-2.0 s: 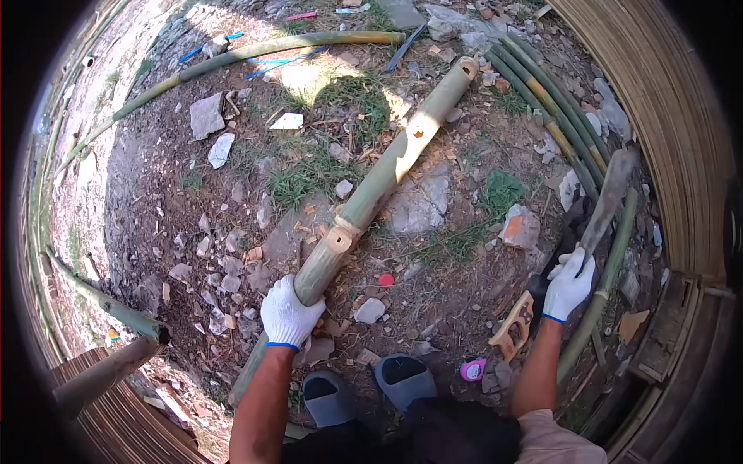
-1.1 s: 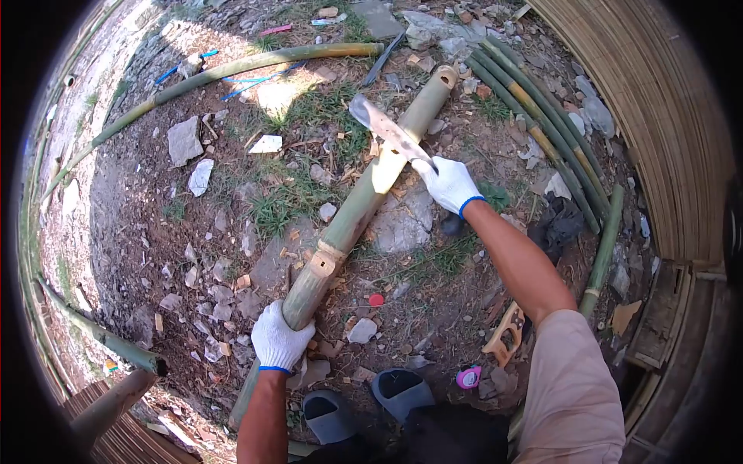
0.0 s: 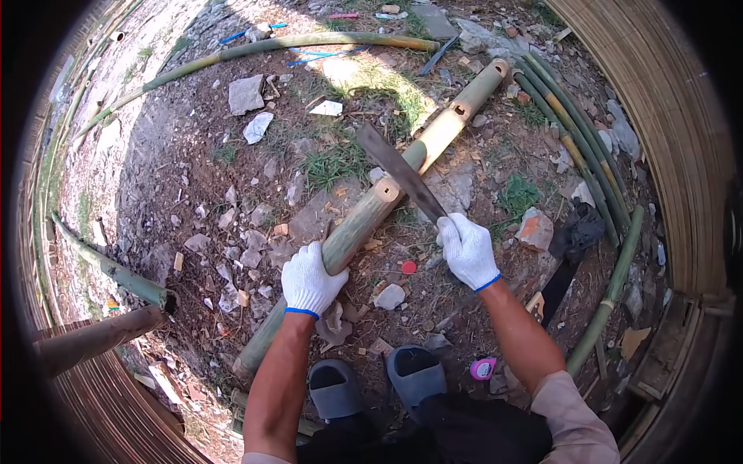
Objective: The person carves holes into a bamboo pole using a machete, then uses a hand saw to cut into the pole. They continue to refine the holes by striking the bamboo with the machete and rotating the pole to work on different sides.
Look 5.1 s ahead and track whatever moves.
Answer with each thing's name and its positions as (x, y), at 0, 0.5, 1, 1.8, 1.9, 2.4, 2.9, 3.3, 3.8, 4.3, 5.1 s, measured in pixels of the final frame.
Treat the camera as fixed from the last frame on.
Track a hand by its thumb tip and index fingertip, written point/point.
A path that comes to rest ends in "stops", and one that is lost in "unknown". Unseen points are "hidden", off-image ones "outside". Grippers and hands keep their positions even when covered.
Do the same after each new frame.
machete with dark handle: (416, 188) (426, 137) (393, 175) (400, 186) (404, 158) (392, 182) (387, 182) (394, 203) (378, 209) (402, 191) (362, 219)
right hand: (440, 222)/(442, 223) (434, 183)/(443, 194) (419, 192)/(431, 196) (416, 212)/(430, 212) (419, 192)/(433, 194) (412, 205)/(430, 210) (410, 231)/(413, 200) (418, 235)/(432, 237) (410, 238)/(422, 236) (417, 234)/(439, 232) (401, 250)/(426, 247)

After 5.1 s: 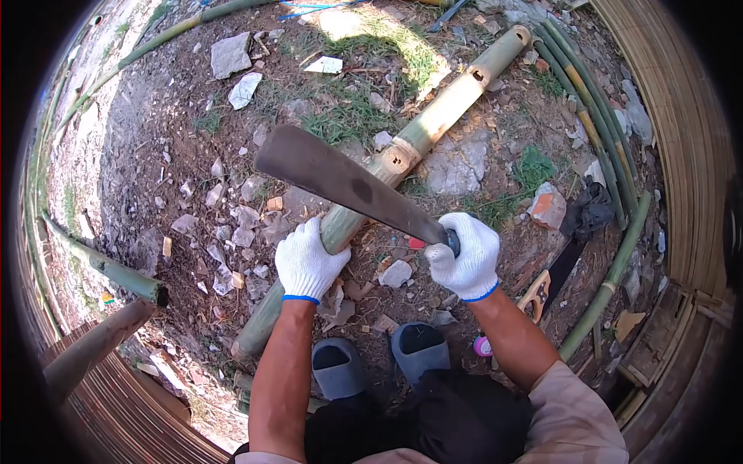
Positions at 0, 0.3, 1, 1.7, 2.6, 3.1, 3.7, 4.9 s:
thick green bamboo pole with carved holes: (391, 164) (393, 163) (394, 160) (394, 163) (393, 159) (390, 165) (410, 152) (420, 148)
machete with dark handle: (369, 196) (368, 184) (399, 171) (355, 216) (391, 161) (421, 116) (492, 182) (425, 162)
left hand: (346, 250)/(322, 220) (345, 250)/(321, 222) (346, 249)/(319, 223) (349, 249)/(322, 225) (345, 245)/(316, 223) (344, 251)/(318, 224) (369, 241)/(340, 221) (380, 240)/(344, 214)
right hand: (416, 234)/(442, 229) (411, 236)/(431, 231) (416, 202)/(442, 211) (403, 235)/(429, 232) (419, 193)/(437, 203) (442, 164)/(445, 181) (499, 230)/(484, 244) (450, 203)/(444, 219)

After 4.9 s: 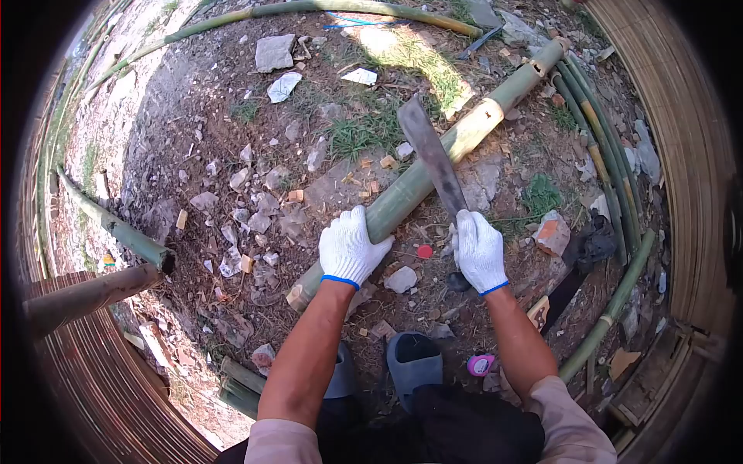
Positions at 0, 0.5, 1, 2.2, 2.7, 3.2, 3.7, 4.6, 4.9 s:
thick green bamboo pole with carved holes: (439, 162) (448, 152) (442, 159) (427, 171) (423, 176) (426, 172) (430, 168) stops
machete with dark handle: (442, 174) (410, 176) (453, 135) (405, 176) (514, 124) (410, 182) (385, 213) (352, 240) (358, 224)
left hand: (391, 244)/(361, 215) (375, 253)/(352, 227) (370, 253)/(350, 226) (369, 253)/(351, 232) (367, 254)/(349, 234) (368, 260)/(343, 236) (362, 260)/(339, 243) stops
right hand: (461, 214)/(453, 230) (432, 208)/(441, 217) (471, 177)/(467, 191) (424, 204)/(439, 209) (467, 183)/(460, 194) (434, 227)/(439, 207) (407, 260)/(420, 256) (406, 256)/(416, 257) (405, 255)/(414, 245)

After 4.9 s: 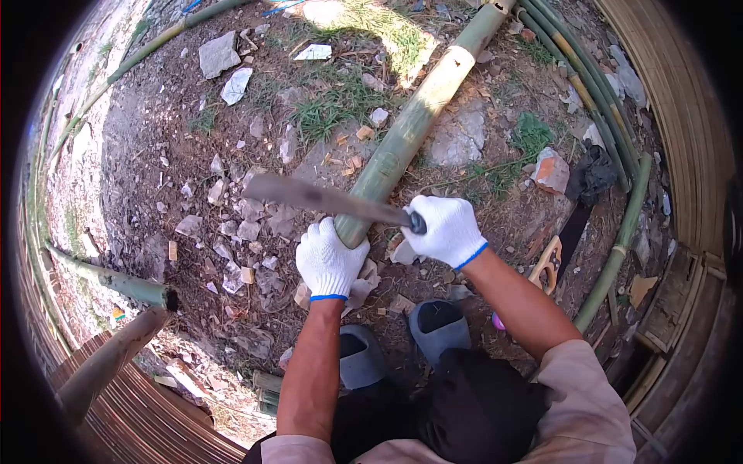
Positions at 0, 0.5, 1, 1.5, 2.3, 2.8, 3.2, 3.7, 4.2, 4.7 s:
machete with dark handle: (348, 205) (345, 188) (357, 185) (334, 198) (474, 75) (412, 102) (440, 87) (388, 151) (392, 129) (403, 132)
right hand: (405, 227)/(411, 214) (406, 226)/(415, 219) (409, 217)/(420, 213) (403, 232)/(412, 225) (470, 127)/(476, 122) (444, 146)/(450, 154) (447, 128)/(457, 146) (415, 172)/(434, 174) (418, 165)/(435, 170) (421, 171)/(437, 166)

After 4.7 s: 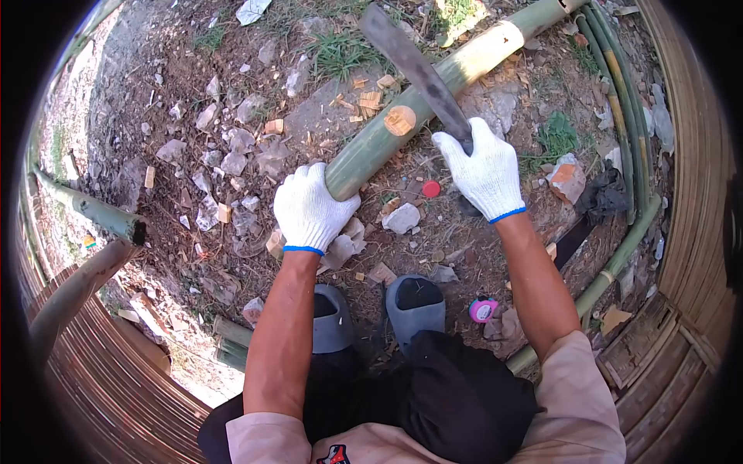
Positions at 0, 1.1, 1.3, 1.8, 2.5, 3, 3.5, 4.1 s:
machete with dark handle: (432, 90) (391, 126) (361, 152) (342, 148) (308, 196) (393, 123) (308, 243) (320, 160)
right hand: (442, 138)/(459, 137) (426, 177)/(441, 178) (409, 184)/(426, 185) (404, 197)/(421, 195) (403, 197)/(420, 192) (417, 174)/(441, 172) (368, 256)/(415, 222) (375, 222)/(424, 206)

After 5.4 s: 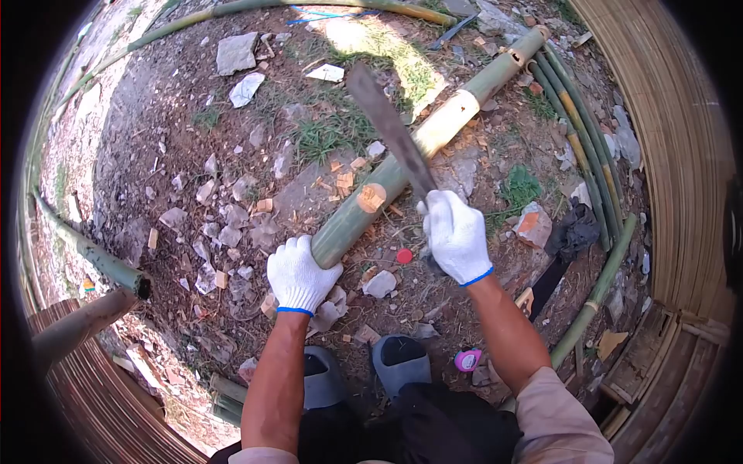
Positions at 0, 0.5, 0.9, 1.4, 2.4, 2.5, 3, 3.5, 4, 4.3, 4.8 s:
machete with dark handle: (403, 145) (373, 192) (375, 179) (386, 185) (421, 168) (399, 172) (381, 190) (346, 232) (365, 211) (366, 213) (382, 198)
right hand: (433, 198)/(425, 210) (394, 215)/(407, 229) (401, 212)/(421, 220) (393, 214)/(410, 225) (422, 200)/(430, 209) (406, 206)/(416, 214) (403, 231)/(415, 224) (394, 261)/(408, 251) (396, 245)/(410, 242) (396, 254)/(412, 248) (404, 240)/(419, 229)

